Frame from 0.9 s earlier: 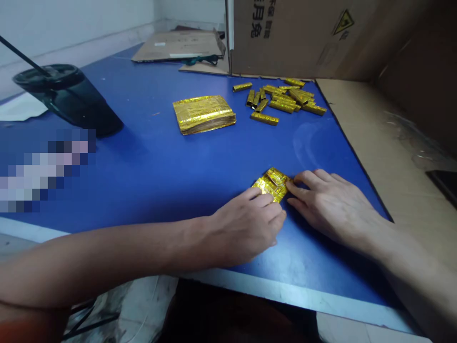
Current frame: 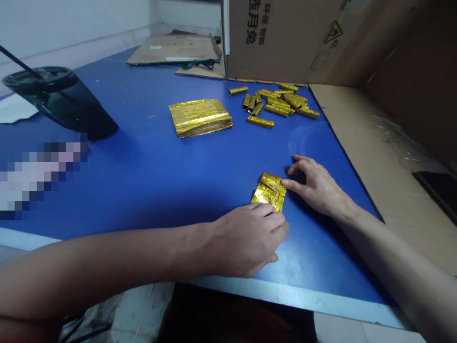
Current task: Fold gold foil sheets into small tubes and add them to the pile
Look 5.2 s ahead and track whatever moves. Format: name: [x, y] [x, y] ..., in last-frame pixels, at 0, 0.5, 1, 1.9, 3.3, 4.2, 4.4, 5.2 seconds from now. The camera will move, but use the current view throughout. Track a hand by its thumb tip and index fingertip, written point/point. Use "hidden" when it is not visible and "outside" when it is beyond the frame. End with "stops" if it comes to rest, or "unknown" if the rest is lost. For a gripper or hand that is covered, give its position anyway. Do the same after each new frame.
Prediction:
gold foil sheet: [269, 193] [268, 192] [268, 192] [269, 187] [268, 184] [265, 186] [266, 187] [264, 191]
left hand: [277, 260]/[282, 234] [276, 260]/[282, 229] [274, 245]/[280, 227] [261, 205]/[259, 204] [254, 192]/[258, 193] [249, 182]/[257, 184] [249, 180]/[255, 183] [252, 185]/[251, 186]
right hand: [282, 180]/[287, 175] [287, 188]/[272, 183] [285, 192]/[265, 182] [281, 199]/[272, 192] [282, 195]/[269, 190] [285, 186]/[276, 189] [285, 184]/[275, 186] [282, 184]/[275, 187]

